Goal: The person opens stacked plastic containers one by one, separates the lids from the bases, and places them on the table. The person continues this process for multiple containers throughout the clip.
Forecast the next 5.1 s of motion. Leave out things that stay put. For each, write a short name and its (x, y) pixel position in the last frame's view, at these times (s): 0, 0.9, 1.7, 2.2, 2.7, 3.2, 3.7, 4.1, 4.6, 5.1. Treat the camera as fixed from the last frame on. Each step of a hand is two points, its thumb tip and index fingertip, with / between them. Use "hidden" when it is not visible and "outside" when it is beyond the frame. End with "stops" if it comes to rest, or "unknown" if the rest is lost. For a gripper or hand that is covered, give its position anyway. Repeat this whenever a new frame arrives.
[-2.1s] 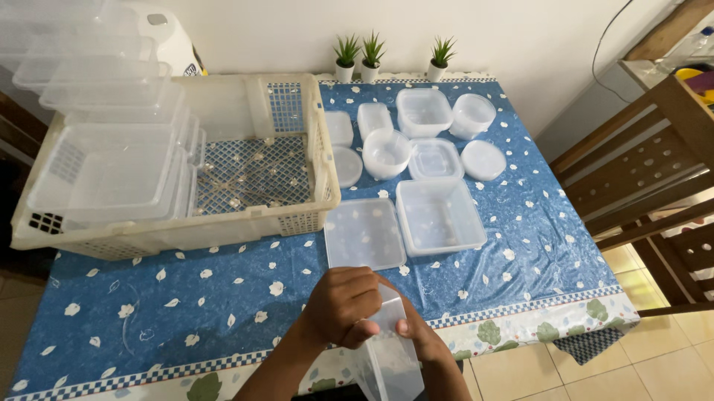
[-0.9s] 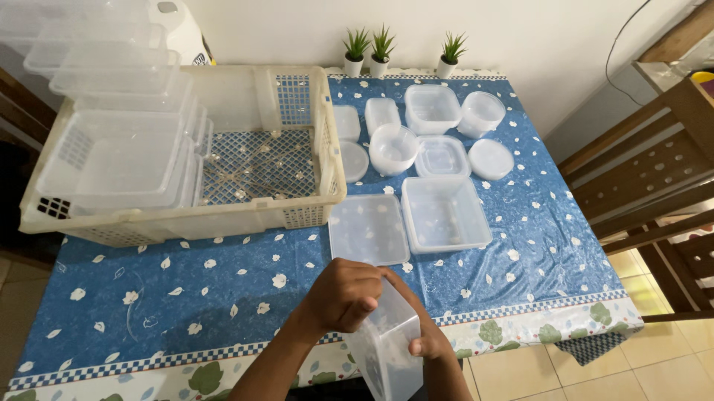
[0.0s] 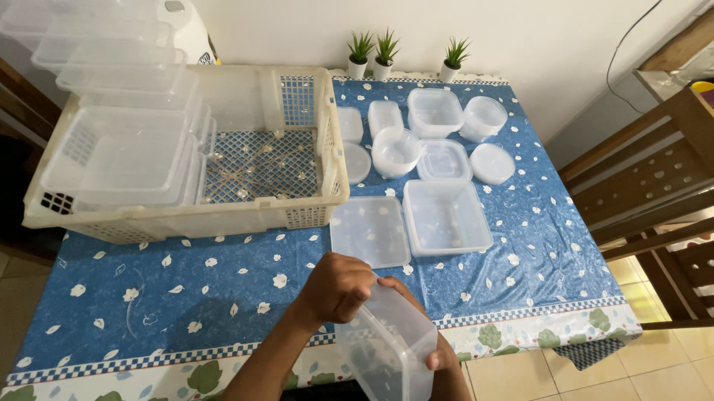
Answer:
left hand: (368, 288)/(346, 294) (344, 263)/(341, 285) (338, 238)/(334, 281) (328, 239)/(332, 280) (308, 244)/(327, 280) (350, 261)/(347, 266) (334, 251)/(344, 270) (364, 273)/(353, 285) (386, 304)/(362, 306) (398, 323)/(362, 306)
right hand: (429, 356)/(388, 278) (441, 365)/(396, 282) (395, 289)/(371, 282) (391, 289)/(366, 284) (393, 291)/(369, 284) (428, 332)/(381, 271) (424, 346)/(381, 281) (427, 354)/(384, 281) (430, 356)/(388, 280) (430, 363)/(389, 285)

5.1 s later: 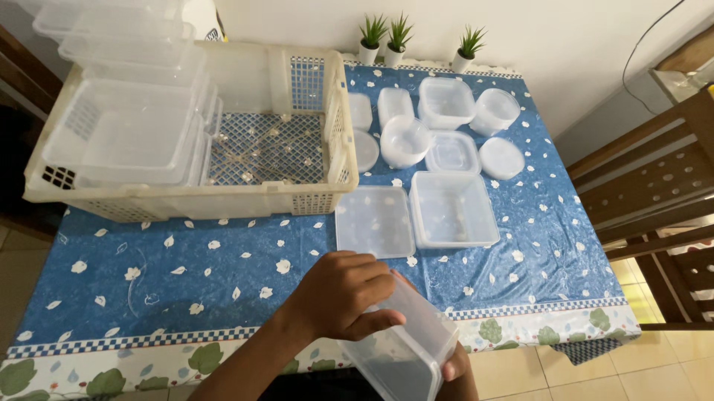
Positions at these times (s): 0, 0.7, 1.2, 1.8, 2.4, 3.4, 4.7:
clear square container base: (413, 334) (400, 352) (399, 338) (407, 322) (406, 337) (412, 335) (439, 286)
clear square lid: (386, 350) (366, 351) (370, 342) (380, 339) (377, 347) (386, 351) (317, 334)
left hand: (407, 320)/(369, 300) (418, 319)/(383, 314) (389, 268)/(386, 279) (353, 223)/(339, 265) (402, 281)/(380, 291) (410, 304)/(371, 293) (389, 298)/(347, 300)
right hand: (434, 360)/(394, 279) (425, 357)/(385, 315) (433, 336)/(390, 320) (410, 274)/(374, 278) (444, 372)/(400, 296) (434, 358)/(397, 304) (448, 342)/(464, 256)

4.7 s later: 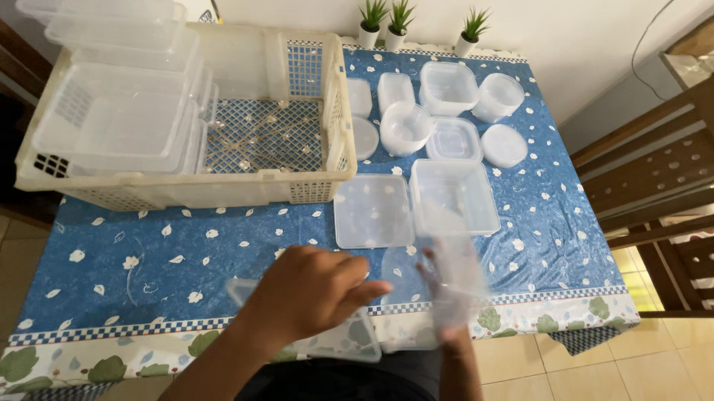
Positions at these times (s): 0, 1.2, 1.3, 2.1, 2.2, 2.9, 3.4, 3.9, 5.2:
clear square container base: (437, 276) (458, 195) (452, 196) stops
clear square lid: (312, 325) (316, 332) (318, 334) (309, 342) (311, 337) (370, 260) (358, 228) (360, 216) (368, 214)
clear square container base: (117, 120) (117, 120) (117, 120) (117, 120) (117, 120) (117, 120) (117, 120) (117, 120) (100, 120)
clear square lid: (109, 110) (109, 110) (109, 110) (109, 110) (109, 110) (109, 110) (109, 110) (109, 110) (91, 107)
left hand: (386, 289)/(343, 291) (292, 289)/(275, 309) (292, 288)/(275, 309) (291, 294)/(274, 313) (298, 297)/(283, 312) (298, 301)/(294, 288) (310, 281)/(298, 277) (311, 282)/(298, 278) (172, 154)/(147, 142)
right hand: (445, 332)/(462, 247) (537, 195)/(523, 191) (543, 196)/(524, 191) (513, 214)/(519, 207) (494, 227)/(494, 224) (392, 292)/(390, 288) (369, 262)/(368, 245) (359, 259)/(369, 235) (364, 250)/(369, 233)

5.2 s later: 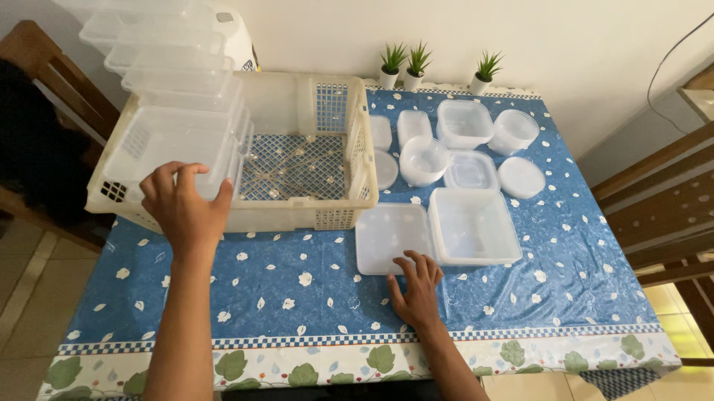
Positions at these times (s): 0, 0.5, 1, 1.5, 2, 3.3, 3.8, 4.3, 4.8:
clear square container base: (171, 156) (165, 147) (377, 282) (424, 314) (429, 343) (413, 357) (410, 361) stops
clear square lid: (166, 146) (160, 140) (356, 278) (400, 308) (405, 345) (397, 363) (393, 366) (379, 365) (378, 363)
left hand: (224, 184)/(205, 174) (211, 192)/(201, 193) (367, 355)/(350, 345) (404, 367)/(387, 355) (376, 305)/(378, 280) (398, 278)/(400, 301) (416, 289)/(391, 314) (438, 314)/(399, 325) (425, 299)/(410, 312)
right hand: (390, 276)/(395, 260) (395, 280)/(396, 268) (388, 349)/(422, 286) (470, 295)/(451, 259) (451, 396)/(439, 281) (462, 356)/(404, 301) (452, 355)/(404, 320) (438, 348)/(399, 321) (438, 336)/(398, 326)

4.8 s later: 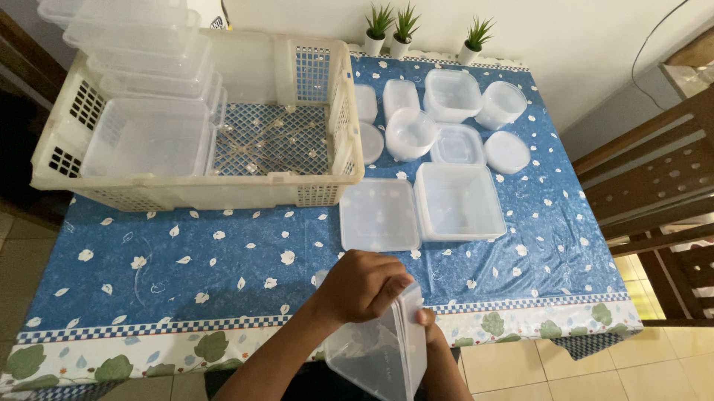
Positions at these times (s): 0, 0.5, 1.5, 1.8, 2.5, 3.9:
clear square container base: (395, 339) (387, 321) (505, 204) (483, 199) (463, 199) (463, 199)
clear square lid: (365, 343) (330, 332) (259, 330) (259, 329) (263, 329) (380, 220)
left hand: (413, 277)/(396, 289) (322, 241)/(330, 269) (204, 238)/(241, 270) (203, 237)/(241, 271) (207, 237)/(245, 273) (296, 258)/(305, 274)
right hand: (420, 309)/(381, 301) (446, 303)/(379, 256) (538, 196)/(526, 191) (571, 195)/(534, 193) (506, 206)/(523, 196) (371, 254)/(368, 227)

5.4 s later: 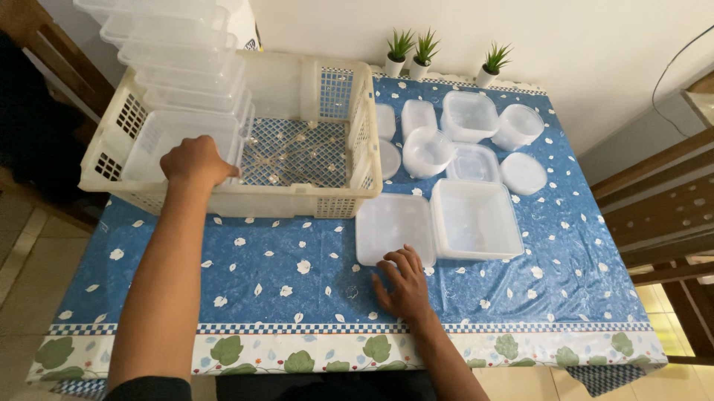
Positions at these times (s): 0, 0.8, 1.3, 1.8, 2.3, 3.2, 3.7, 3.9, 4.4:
clear lidded square container: (182, 148) (219, 149) (363, 173) (415, 300) (396, 332) (383, 337) (381, 340) (384, 337) (407, 355)
left hand: (238, 174)/(212, 164) (260, 150)/(253, 144) (329, 202)/(323, 184) (381, 318)/(376, 296) (395, 327)/(377, 315) (409, 383)/(373, 372) (400, 385)/(367, 378) (406, 393)/(374, 367) (368, 322)/(360, 321)
right hand: (375, 275)/(379, 265) (381, 273)/(384, 270) (381, 281)/(390, 264) (377, 380)/(466, 277) (397, 372)/(427, 274) (417, 380)/(382, 292) (411, 380)/(381, 296) (415, 380)/(384, 293) (452, 378)/(397, 298)

